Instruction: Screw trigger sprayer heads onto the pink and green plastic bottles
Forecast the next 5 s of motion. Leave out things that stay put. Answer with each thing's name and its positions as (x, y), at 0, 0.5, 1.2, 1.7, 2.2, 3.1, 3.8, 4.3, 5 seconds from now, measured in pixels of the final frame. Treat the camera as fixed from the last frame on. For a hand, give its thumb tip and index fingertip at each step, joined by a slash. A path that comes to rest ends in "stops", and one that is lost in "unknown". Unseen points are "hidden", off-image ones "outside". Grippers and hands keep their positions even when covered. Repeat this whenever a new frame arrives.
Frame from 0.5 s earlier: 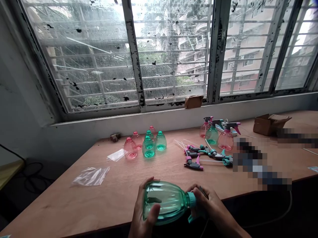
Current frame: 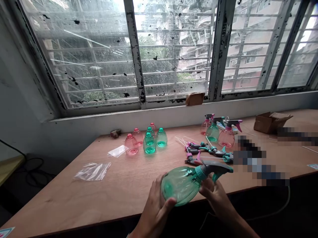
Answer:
green plastic bottle: (179, 186) (187, 158) (196, 132) (198, 131) stops
teal and grey trigger sprayer head: (213, 170) (208, 145) (201, 120) stops
pink plastic bottle: (131, 145) (131, 145) (131, 145) (131, 145) (131, 145) (131, 146) (157, 178) (164, 180) (161, 176)
pink and grey trigger sprayer head: (193, 146) (193, 146) (193, 146) (193, 146) (195, 145) (200, 131) (224, 169) (206, 170) (223, 169)
left hand: (174, 195)/(170, 174) (181, 195)/(177, 175) (181, 196)/(178, 183) (180, 197)/(178, 183) (166, 163)/(165, 153) (133, 143)/(131, 140) (159, 184)/(151, 167) (162, 188)/(161, 169) (161, 184)/(155, 166)
right hand: (198, 187)/(192, 165) (194, 159)/(197, 147) (197, 129)/(200, 126) (196, 136)/(195, 132) (197, 147)/(191, 141) (200, 134)/(197, 128) (218, 168)/(217, 163) (204, 171)/(201, 167) (218, 166)/(216, 162)

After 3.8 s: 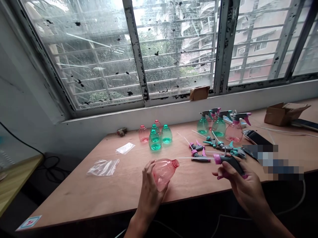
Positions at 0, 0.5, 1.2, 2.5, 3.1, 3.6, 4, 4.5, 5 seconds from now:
pink plastic bottle: (163, 173) (170, 174) (166, 171) (169, 174) (172, 171) (172, 169) (173, 170) (175, 170) (172, 171)
pink and grey trigger sprayer head: (230, 163) (211, 164) (228, 162) (195, 171) (199, 168) (201, 167) (199, 169) stops
left hand: (165, 179)/(156, 162) (168, 183)/(166, 165) (167, 179)/(161, 162) (172, 182)/(159, 160) (174, 182)/(161, 160) (173, 183)/(159, 159) (173, 182)/(160, 156) (170, 176)/(161, 159) (173, 183)/(160, 160)
right hand: (225, 163)/(224, 158) (210, 166)/(207, 162) (224, 160)/(222, 157) (190, 168)/(188, 164) (190, 170)/(191, 164) (192, 168)/(193, 167) (191, 172)/(192, 170) (192, 170)/(193, 168) (190, 171)/(191, 167)

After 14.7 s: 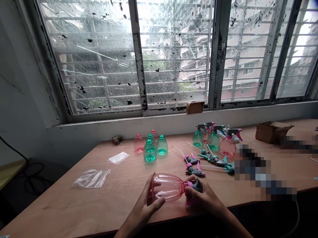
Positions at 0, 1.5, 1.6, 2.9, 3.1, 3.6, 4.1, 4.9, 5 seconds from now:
left hand: (162, 196)/(155, 173) (163, 203)/(154, 172) (161, 198)/(153, 173) (162, 197)/(156, 173) (163, 201)/(153, 172) (162, 198)/(152, 172) (164, 203)/(152, 173) stops

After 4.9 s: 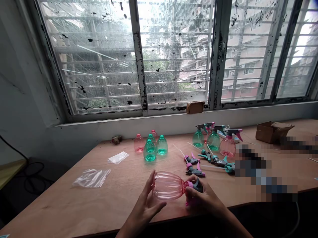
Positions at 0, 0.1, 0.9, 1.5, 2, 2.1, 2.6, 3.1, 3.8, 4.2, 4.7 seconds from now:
left hand: (164, 201)/(155, 171) (165, 204)/(152, 171) (159, 192)/(155, 173) (160, 195)/(154, 174) (164, 200)/(153, 171) (162, 199)/(152, 172) (165, 204)/(154, 171) (163, 198)/(152, 171) stops

